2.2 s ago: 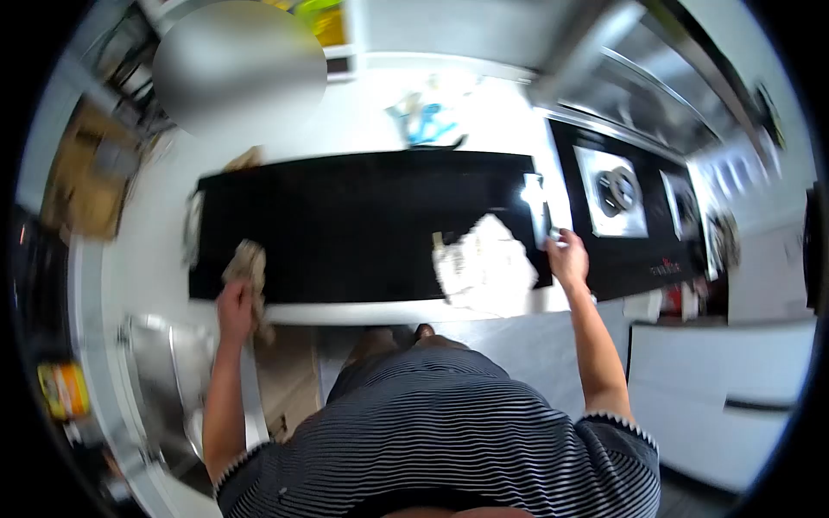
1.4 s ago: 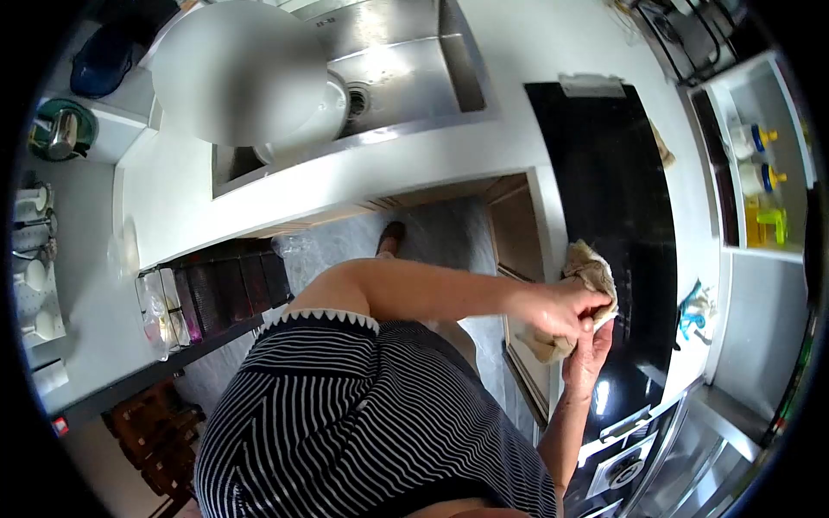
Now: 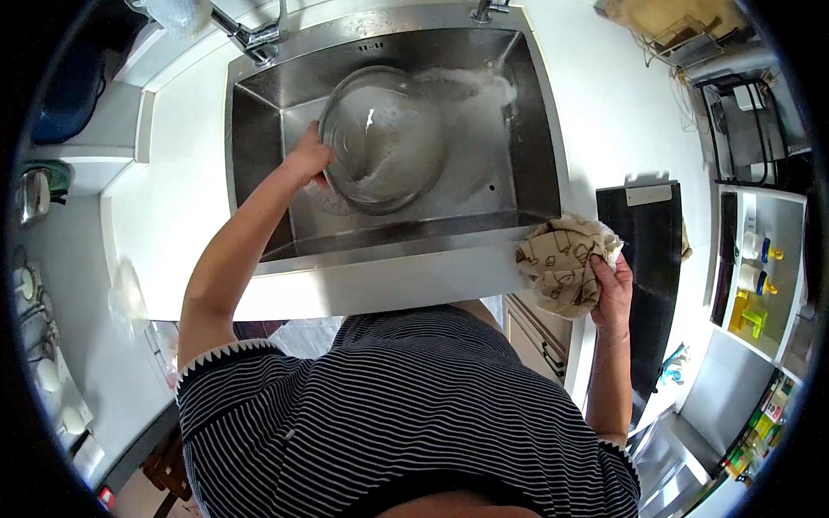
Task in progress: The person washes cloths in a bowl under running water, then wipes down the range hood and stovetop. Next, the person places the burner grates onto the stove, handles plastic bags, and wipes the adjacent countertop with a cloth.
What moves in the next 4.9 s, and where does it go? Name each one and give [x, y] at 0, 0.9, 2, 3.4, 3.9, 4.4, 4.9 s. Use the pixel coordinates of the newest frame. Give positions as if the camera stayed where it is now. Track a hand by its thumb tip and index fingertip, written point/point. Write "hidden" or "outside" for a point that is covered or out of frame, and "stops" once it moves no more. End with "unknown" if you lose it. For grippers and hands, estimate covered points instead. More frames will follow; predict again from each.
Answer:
beige patterned cloth: [565, 263] [428, 127] [330, 143] [331, 155] [338, 158] [346, 166] [348, 170]
thin white cloth: [609, 246] [449, 72] [354, 182] hidden hidden hidden [366, 191]
round steel bowl: [382, 140] [315, 145] [325, 148] stops
left hand: [336, 149]/[330, 127] [294, 181]/[293, 170] [298, 178]/[279, 160] [315, 153]/[331, 153] [306, 140]/[323, 153] [319, 147]/[329, 151] [317, 149]/[331, 161]
right hand: [595, 259]/[594, 243] [456, 95]/[450, 86] [362, 151]/[365, 129] [294, 173]/[299, 168] [364, 153]/[364, 144] [339, 149]/[344, 147] [342, 146]/[350, 146]

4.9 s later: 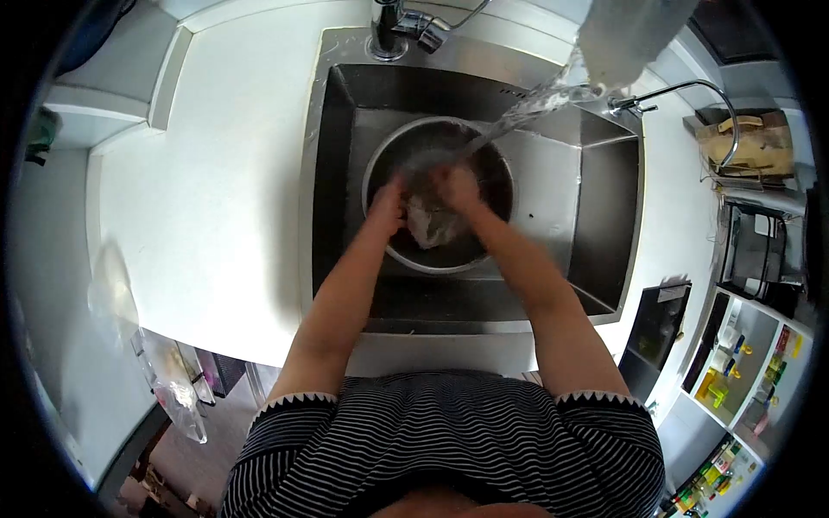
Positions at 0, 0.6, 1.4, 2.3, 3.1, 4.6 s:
beige patterned cloth: [429, 207] [421, 215] [433, 214] [428, 195] [427, 180] [432, 185]
left hand: [403, 175]/[406, 188] [420, 192]/[414, 196] [421, 168]/[423, 176] [419, 181]/[400, 168] [422, 179]/[413, 177] [413, 173]/[396, 169]
right hand: [431, 179]/[435, 179] [431, 195]/[437, 183] [429, 169]/[430, 167] [444, 230]/[444, 214] [442, 204]/[453, 188] [464, 171]/[472, 168]

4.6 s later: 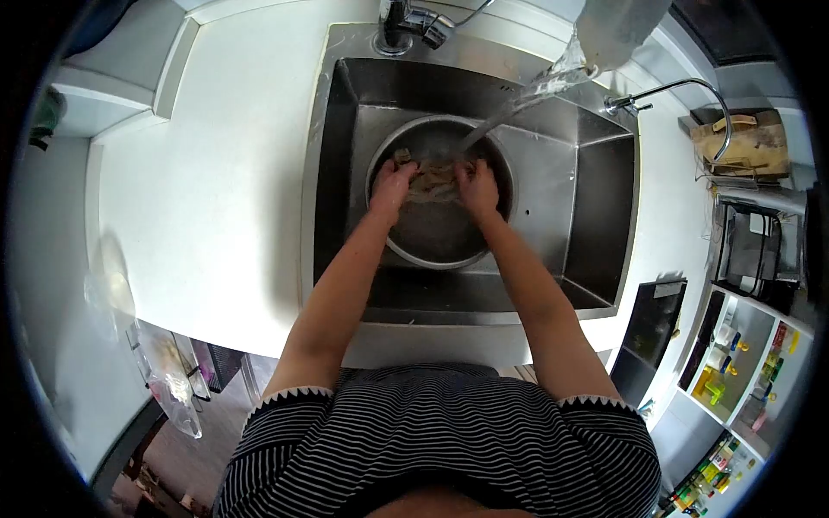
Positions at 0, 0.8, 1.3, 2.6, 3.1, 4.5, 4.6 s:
beige patterned cloth: [433, 179] [432, 179] [428, 233] [472, 217] [466, 201] [495, 218] [499, 224]
thin white cloth: hidden hidden [437, 214] [491, 211] hidden [477, 214] [487, 220]
left hand: [415, 165]/[397, 162] [406, 179]/[397, 172] [432, 180]/[447, 187] [457, 191]/[487, 193] [476, 217]/[464, 213] [478, 204]/[509, 223] [486, 208]/[516, 226]
right hand: [463, 166]/[471, 163] [461, 178]/[469, 169] [433, 269]/[431, 261] [505, 167]/[478, 159] [461, 169]/[461, 169] [542, 160]/[492, 133] [550, 171]/[507, 151]

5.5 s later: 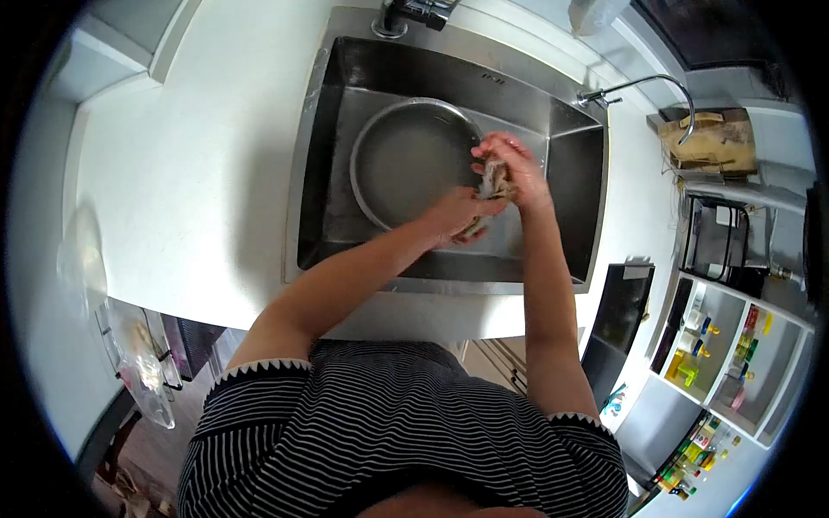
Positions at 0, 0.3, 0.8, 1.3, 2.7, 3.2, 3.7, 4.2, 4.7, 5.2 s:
beige patterned cloth: [492, 197] [525, 232] [467, 195] [615, 239] [638, 401] [574, 468] [572, 461] [573, 493] outside outside
thin white cloth: [490, 184] [503, 248] [557, 227] [598, 211] [646, 234] [646, 234] [646, 234] [646, 234] hidden hidden
left hand: [502, 205]/[493, 212] [533, 219]/[533, 243] [475, 213]/[466, 190] [623, 220]/[609, 223] [629, 384]/[631, 379] [571, 454]/[573, 451] [598, 447]/[586, 452] [594, 473]/[595, 477] [567, 508]/[568, 513] [574, 465]/[579, 462]
right hand: [498, 136]/[490, 140] [577, 183]/[547, 205] [484, 158]/[474, 173] [639, 252]/[625, 242] [650, 417]/[656, 405] [586, 481]/[584, 473] [570, 479]/[569, 471] [558, 515]/[569, 510] outside outside

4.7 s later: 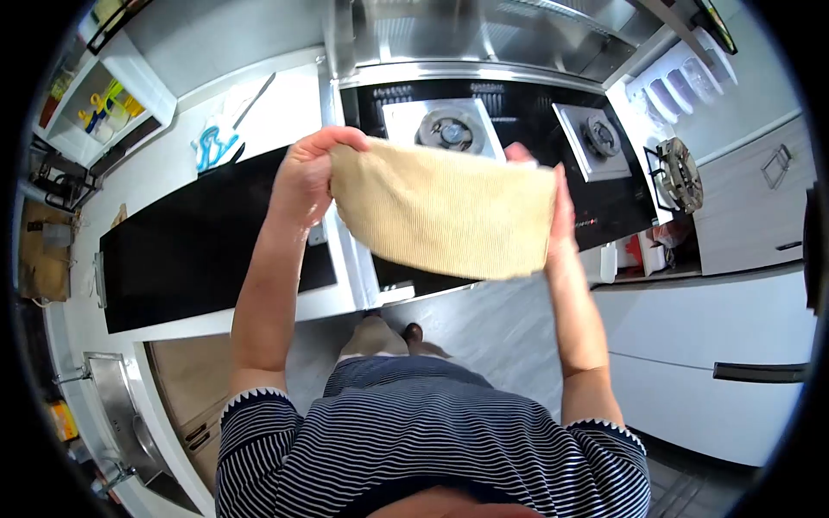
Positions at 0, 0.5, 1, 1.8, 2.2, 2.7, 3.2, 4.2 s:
beige patterned cloth: [443, 210] [574, 139] [601, 52] [414, 29] [566, 61] [486, 28] [577, 59] [499, 51]
left hand: [347, 160]/[361, 145] [367, 107]/[365, 96] [364, 102]/[356, 89] stops
right hand: [557, 166]/[515, 153] [597, 126]/[580, 114] [600, 48]/[597, 40] [403, 21]/[402, 27] [562, 61]/[563, 61] [484, 18]/[485, 21] [570, 60]/[568, 62] [496, 49]/[492, 52]

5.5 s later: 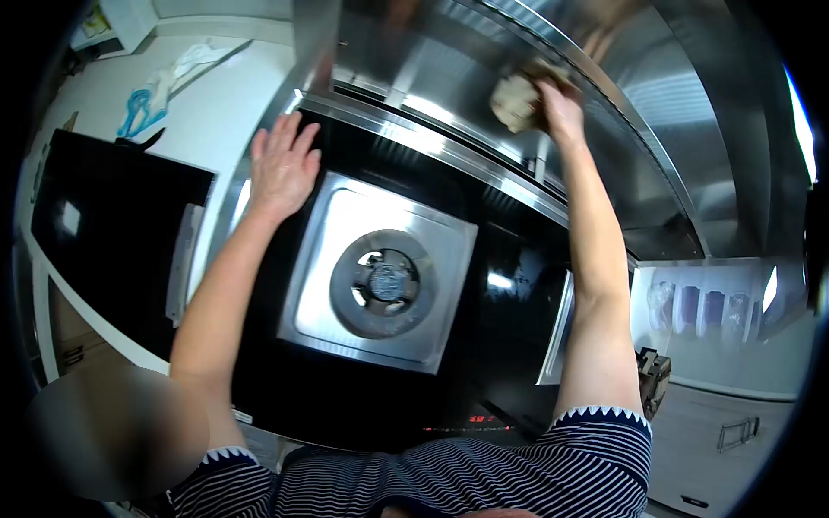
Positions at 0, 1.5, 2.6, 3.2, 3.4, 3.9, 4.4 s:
beige patterned cloth: [522, 98] [678, 236] [636, 46] [582, 44] [676, 159] [707, 198] outside
right hand: [536, 77]/[534, 72] [681, 237]/[681, 235] [671, 41]/[648, 35] [572, 37]/[584, 45] [673, 162]/[680, 170] [725, 190]/[719, 181] outside

